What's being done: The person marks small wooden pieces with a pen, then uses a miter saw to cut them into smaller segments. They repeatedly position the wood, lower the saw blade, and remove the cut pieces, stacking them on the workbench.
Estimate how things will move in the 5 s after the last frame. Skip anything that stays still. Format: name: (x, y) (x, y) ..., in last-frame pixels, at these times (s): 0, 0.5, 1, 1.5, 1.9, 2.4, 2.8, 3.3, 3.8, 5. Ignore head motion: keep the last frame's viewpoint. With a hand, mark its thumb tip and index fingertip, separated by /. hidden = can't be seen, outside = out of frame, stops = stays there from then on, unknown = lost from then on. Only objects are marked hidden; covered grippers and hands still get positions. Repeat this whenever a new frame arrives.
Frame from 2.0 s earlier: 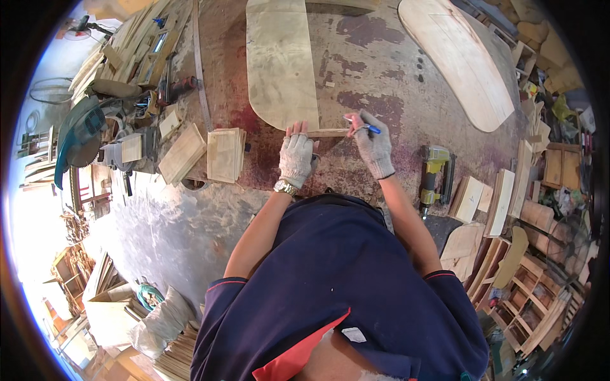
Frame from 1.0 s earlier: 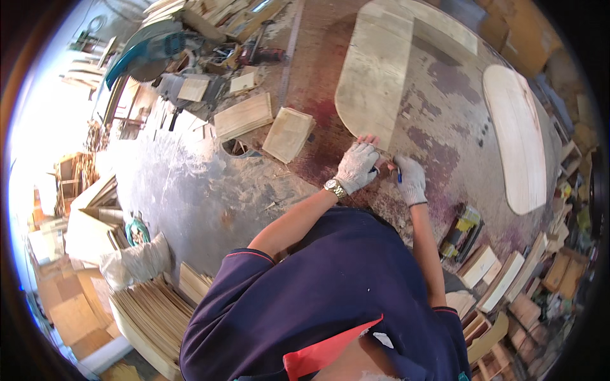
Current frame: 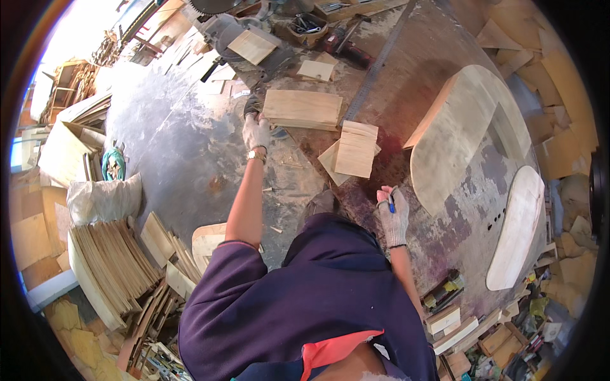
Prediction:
blue marker pen: (391, 203) (397, 217) (393, 217) (419, 220) (436, 254) (441, 238) (443, 235) stops
long pale wooden board: hidden (306, 110) (308, 107) (364, 165) (413, 226) (417, 209) stops
left hand: (262, 111)/(257, 117) (278, 88)/(276, 83) (283, 124)/(283, 111) (332, 174)/(339, 151) (403, 202)/(397, 188) (405, 181)/(402, 181) (413, 182)/(409, 180) (415, 182)/(413, 180) stops
right hand: (380, 192)/(384, 189) (390, 202)/(387, 200) (388, 205)/(383, 203) (404, 212)/(422, 200) (426, 249)/(431, 246) (432, 232)/(438, 232) (434, 231)/(439, 230) (433, 228)/(437, 228) (433, 230)/(437, 230) (439, 229)/(439, 228)

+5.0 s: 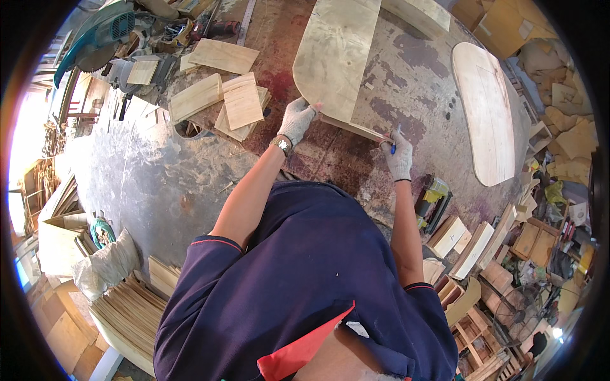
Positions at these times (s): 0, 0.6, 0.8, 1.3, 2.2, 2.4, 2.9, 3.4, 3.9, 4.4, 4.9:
blue marker pen: (396, 143) (410, 141) (402, 137) (375, 134) (369, 137) (368, 137) (368, 134) (365, 134) (369, 139) (370, 176) (380, 171)
long pale wooden board: (352, 128) (351, 128) (352, 128) (350, 127) (349, 130) (349, 130) (349, 127) (348, 127) (341, 124) (345, 164) (345, 159)
left hand: (322, 100)/(322, 98) (322, 104)/(319, 99) (322, 101)/(321, 98) (321, 105)/(319, 102) (321, 106)/(319, 103) (321, 107)/(319, 103) (320, 101)/(320, 99) (319, 100)/(319, 99) (319, 101)/(318, 99) (296, 132)/(302, 137) (302, 140)/(303, 123)
right hand: (385, 140)/(385, 139) (392, 133)/(409, 128) (393, 128)/(394, 119) (364, 125)/(362, 123) (357, 128)/(360, 129) (356, 128)/(359, 128) (355, 126)/(358, 128) (354, 126)/(358, 127) (364, 137)/(368, 130) (365, 174)/(368, 171) (369, 158)/(368, 166)

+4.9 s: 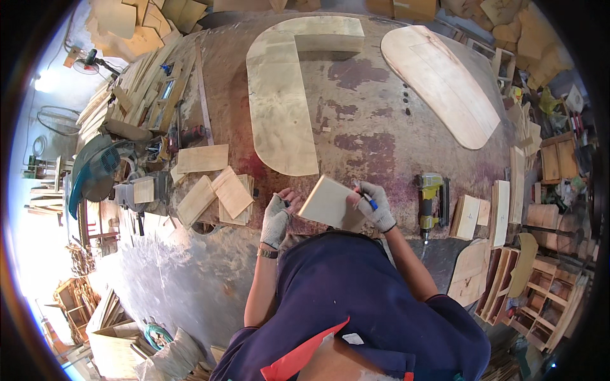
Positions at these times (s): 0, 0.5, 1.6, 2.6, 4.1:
blue marker pen: (367, 198) (350, 181) (339, 203) (334, 169) (326, 188)
long pale wooden board: (333, 203) (403, 189) (371, 189) (307, 224) (326, 220)
left hand: (292, 203)/(288, 189) (322, 192)/(322, 186) (324, 215)/(323, 210) (275, 224)/(282, 221) (313, 227)/(309, 222)
right hand: (352, 193)/(356, 199) (379, 169)/(367, 191) (353, 182)/(349, 201) (318, 168)/(319, 166) (315, 199)/(318, 199)

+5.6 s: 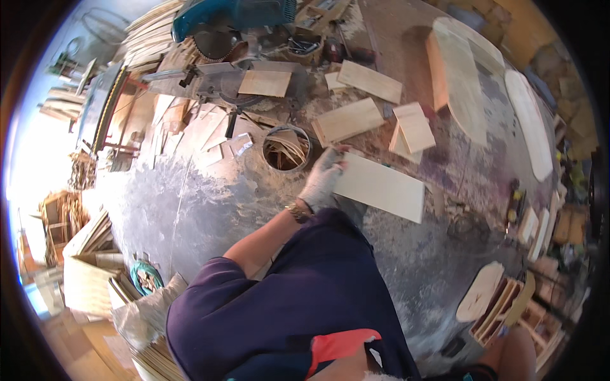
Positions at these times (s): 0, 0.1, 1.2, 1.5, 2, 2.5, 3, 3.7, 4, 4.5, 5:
long pale wooden board: (378, 187) (357, 193) (208, 112) (210, 110) (240, 106) (262, 92) (270, 92) (267, 85) (262, 85) stops
short pale wooden board: (265, 83) (265, 83) (289, 90) (286, 91) (351, 133) (368, 134) (356, 127) stops
miter saw with teal handle: (224, 21) (224, 21) (224, 21) (224, 21) (224, 21) (224, 21) (224, 21) (240, 44) (271, 56) stops
left hand: (345, 164)/(350, 150) (322, 170)/(329, 160) (183, 122)/(193, 129) (183, 119)/(192, 126) (210, 110)/(219, 115) (234, 103)/(231, 88) (247, 104)/(247, 94) (250, 97)/(251, 90) (250, 97)/(251, 91) (246, 99)/(247, 88) (249, 98)/(253, 73)

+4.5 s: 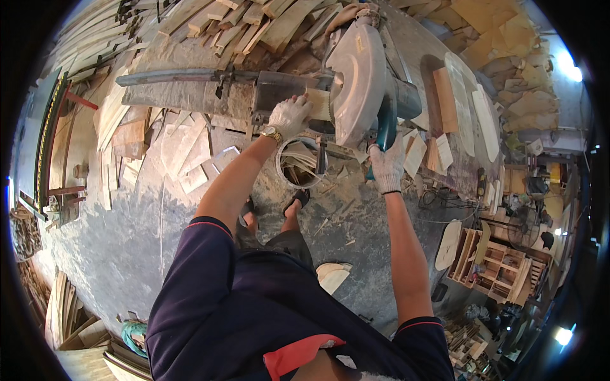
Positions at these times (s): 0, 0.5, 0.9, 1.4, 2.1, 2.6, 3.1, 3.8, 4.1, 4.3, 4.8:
left hand: (307, 120)/(306, 107) (312, 120)/(312, 89) (311, 119)/(312, 87) (311, 120)/(310, 92) (310, 119)/(310, 92) (308, 120)/(306, 99) stops
right hand: (371, 146)/(392, 135) (371, 146)/(384, 138) (370, 145)/(387, 136) (371, 145)/(389, 136) (369, 145)/(387, 136) (371, 146)/(386, 140) (372, 144)/(387, 139) (370, 146)/(385, 143) (371, 147)/(383, 144) (370, 149)/(380, 145) (367, 149)/(377, 147)

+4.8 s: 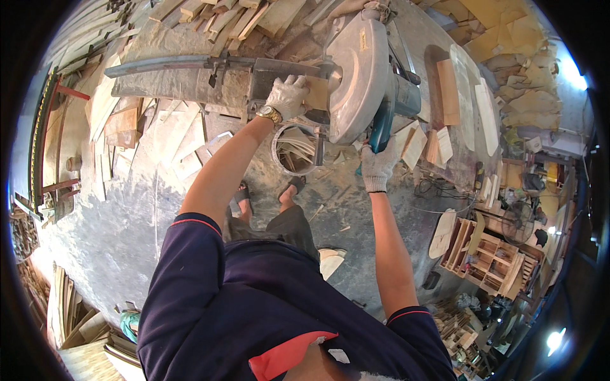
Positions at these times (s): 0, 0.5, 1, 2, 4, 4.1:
long pale wooden board: (320, 94) (318, 94) (333, 98) (319, 103) (312, 96) (311, 96)
miter saw with teal handle: (370, 82) (364, 83) (408, 37) (408, 44) stops
small wooden offcut: hidden hidden (304, 92) (266, 126) hidden hidden
left hand: (306, 109)/(305, 90) (304, 109)/(304, 88) (295, 110)/(296, 84) (272, 145)/(254, 104) (298, 113)/(294, 105) (298, 113)/(294, 106)
right hand: (367, 141)/(377, 139) (363, 142)/(375, 136) (437, 62)/(438, 55) (340, 101)/(346, 95) (314, 118)/(320, 101) (314, 119)/(320, 101)

